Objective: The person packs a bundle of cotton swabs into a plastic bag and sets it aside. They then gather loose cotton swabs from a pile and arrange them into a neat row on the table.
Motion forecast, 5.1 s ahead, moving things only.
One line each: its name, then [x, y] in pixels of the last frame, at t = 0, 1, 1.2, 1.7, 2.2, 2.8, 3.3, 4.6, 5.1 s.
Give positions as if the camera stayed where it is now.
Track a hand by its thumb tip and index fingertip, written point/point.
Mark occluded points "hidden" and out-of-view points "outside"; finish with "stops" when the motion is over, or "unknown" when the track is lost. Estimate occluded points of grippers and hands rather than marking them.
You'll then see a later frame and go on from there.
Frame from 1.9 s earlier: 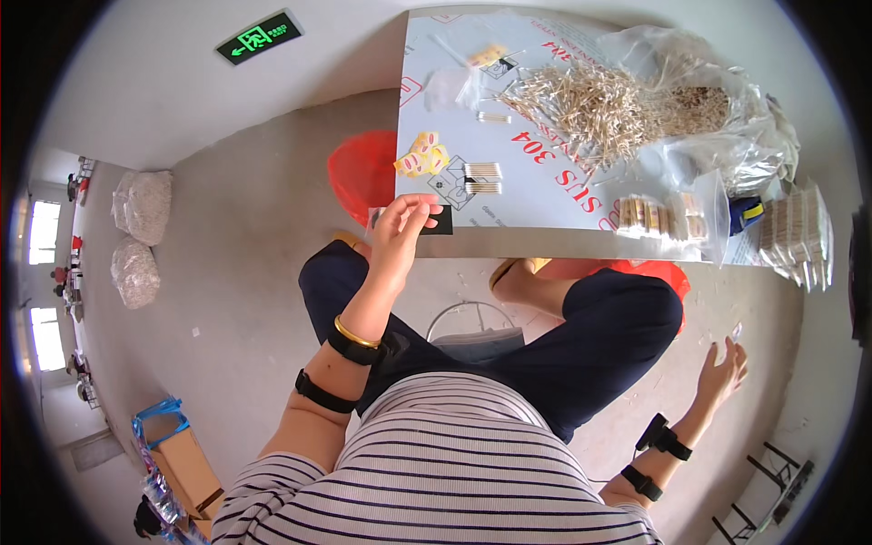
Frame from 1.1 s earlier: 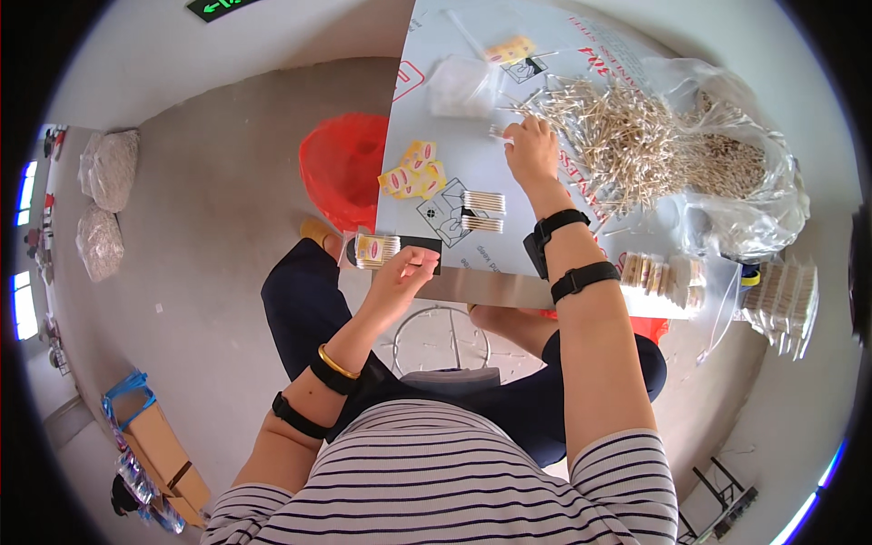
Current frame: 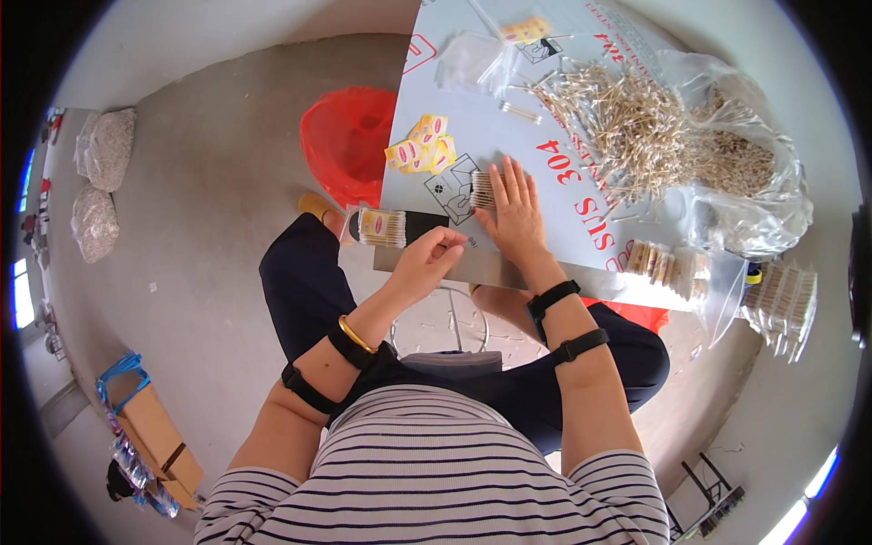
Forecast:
aligned bundle of cotton swabs: [486, 191] [484, 194] [478, 192] [478, 191] [453, 208] [430, 220] [411, 229] [401, 225] hidden
right hand: [474, 209]/[493, 163] [479, 218]/[508, 176] [470, 216]/[495, 173] [464, 215]/[493, 171] [441, 236]/[464, 187] unknown

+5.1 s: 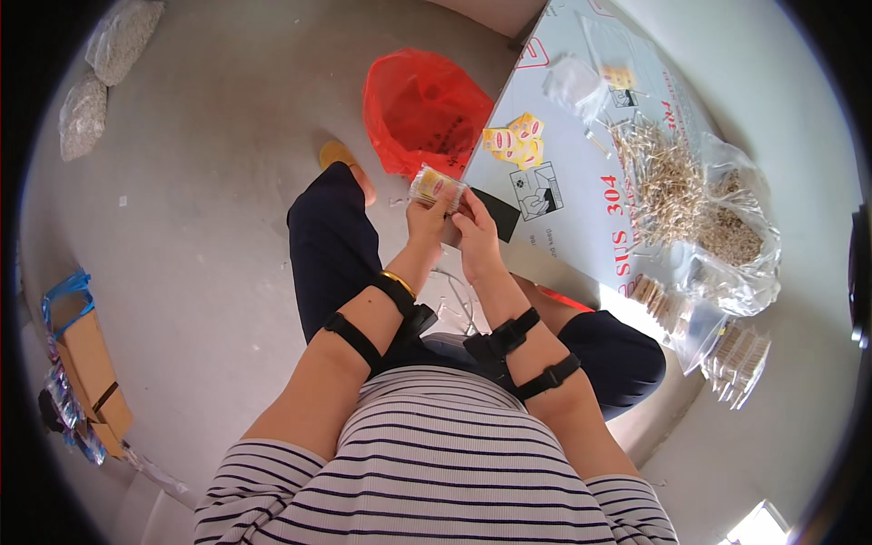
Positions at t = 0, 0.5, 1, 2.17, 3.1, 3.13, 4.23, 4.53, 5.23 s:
small clear plastic bag with yellow label: [437, 188] [394, 176] [476, 255] [586, 307] [546, 266] [546, 267] [542, 264] [546, 267] [605, 327]
left hand: [452, 186]/[448, 186] [402, 165]/[394, 160] [438, 228]/[512, 181] [561, 293]/[565, 280] [536, 268]/[536, 260] [536, 267]/[535, 260] [534, 269]/[543, 251] [530, 267]/[540, 256] [583, 316]/[595, 302]
right hand: [452, 215]/[460, 188] [463, 202]/[455, 183] [471, 262]/[496, 234] [578, 295]/[582, 288] [539, 266]/[543, 262] [539, 266]/[542, 263] [545, 261]/[544, 257] [549, 273]/[553, 266] [596, 319]/[603, 313]

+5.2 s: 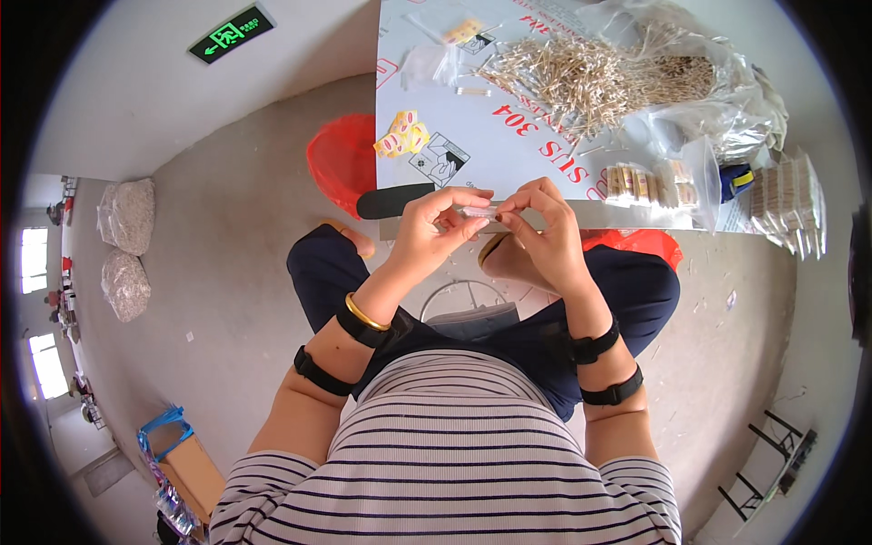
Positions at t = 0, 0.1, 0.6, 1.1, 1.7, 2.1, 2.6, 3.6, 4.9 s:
small clear plastic bag with yellow label: [481, 213] [483, 215] [494, 218] [481, 207] [471, 216] [471, 212] [474, 183] [496, 258] [508, 283]
left hand: [482, 222]/[485, 203] [479, 220]/[485, 206] [479, 213]/[489, 213] [474, 200]/[469, 199] [464, 203]/[452, 206] [468, 201]/[454, 202] [442, 178]/[450, 183] [491, 271]/[518, 249] [503, 302]/[513, 274]
right hand: [502, 218]/[503, 208] [502, 220]/[503, 209] [511, 215]/[516, 210] [498, 201]/[501, 198] [480, 210]/[485, 209] [478, 206]/[488, 206] [492, 210]/[494, 204] [509, 279]/[525, 232] [515, 289]/[526, 255]

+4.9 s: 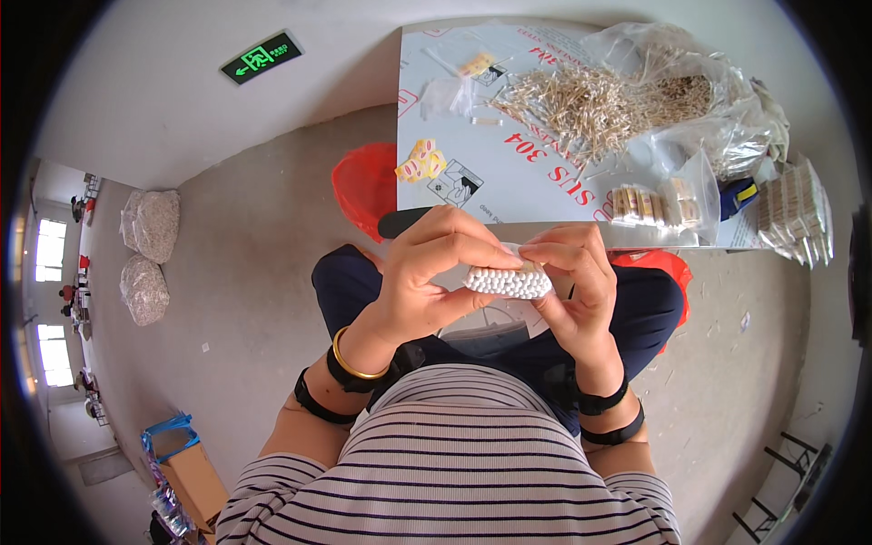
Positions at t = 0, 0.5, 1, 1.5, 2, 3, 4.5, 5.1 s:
small clear plastic bag with yellow label: [508, 277] [511, 276] [509, 278] [486, 224] [617, 222] [647, 211] [647, 204] [651, 233]
left hand: [505, 295]/[511, 265] [516, 304]/[520, 257] [516, 303]/[514, 263] [457, 210]/[455, 199] [508, 241]/[505, 220] [489, 239]/[491, 232] [485, 229]/[488, 227] [486, 229]/[488, 226]
right hand: [516, 284]/[524, 252] [517, 284]/[524, 252] [515, 284]/[522, 254] [505, 260]/[506, 249] [619, 234]/[619, 224] [649, 194]/[656, 200] [634, 213]/[632, 219] [642, 247]/[639, 246]

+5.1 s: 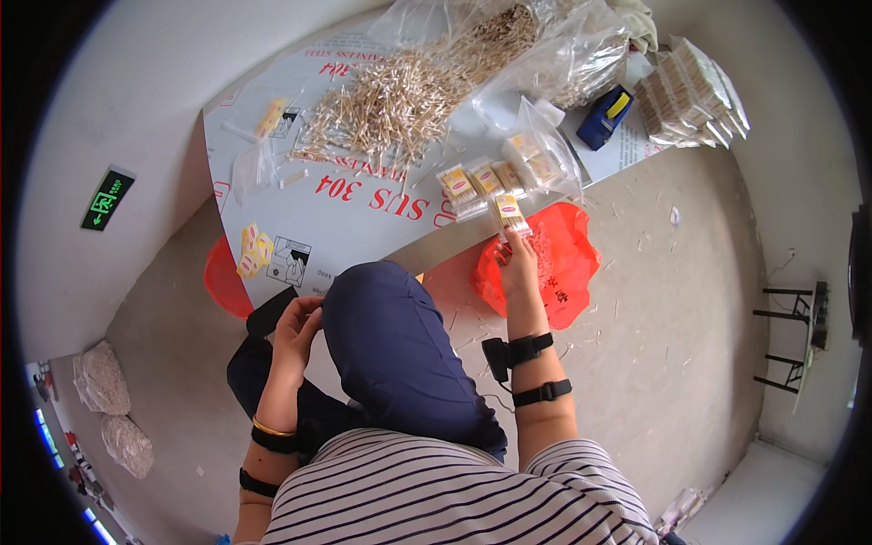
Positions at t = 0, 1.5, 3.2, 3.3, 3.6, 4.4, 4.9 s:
small clear plastic bag with yellow label: [510, 213] [456, 187] stops
handful of loose cotton swabs: hidden hidden [332, 197] [333, 201] [338, 230] [332, 221] [330, 221]
left hand: [319, 308]/[324, 300] [317, 266]/[318, 261] [354, 215]/[333, 184] [356, 221]/[334, 189] [359, 247]/[336, 216] [338, 237]/[311, 208] [322, 238]/[315, 212]
right hand: [511, 226]/[508, 225] [450, 228]/[453, 231] [415, 235]/[422, 233] [415, 235]/[422, 233] [413, 236]/[421, 231] [349, 217]/[343, 205] [352, 214]/[347, 206]

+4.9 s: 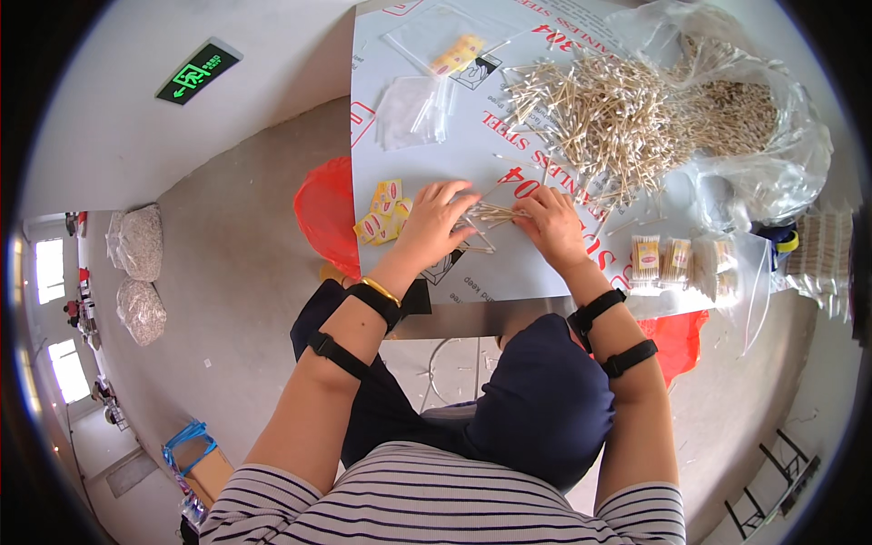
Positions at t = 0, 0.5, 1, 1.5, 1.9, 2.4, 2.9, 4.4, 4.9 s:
handful of loose cotton swabs: [490, 218] [492, 216] [487, 211] [487, 211] [487, 207] [489, 206] [471, 208] stops
left hand: [473, 232]/[477, 199] [467, 215]/[468, 207] [467, 225]/[470, 214] [492, 227]/[480, 176] [500, 216]/[477, 162] [498, 216]/[477, 160] [452, 194]/[445, 155] [444, 225]/[448, 203] [429, 224]/[431, 205]
right hand: [519, 221]/[519, 210] [524, 219]/[523, 211] [512, 202]/[513, 195] [535, 226]/[532, 212] [540, 217]/[543, 210] [517, 168]/[520, 168] [481, 167]/[485, 166] [510, 217]/[511, 213] [677, 379]/[681, 380]

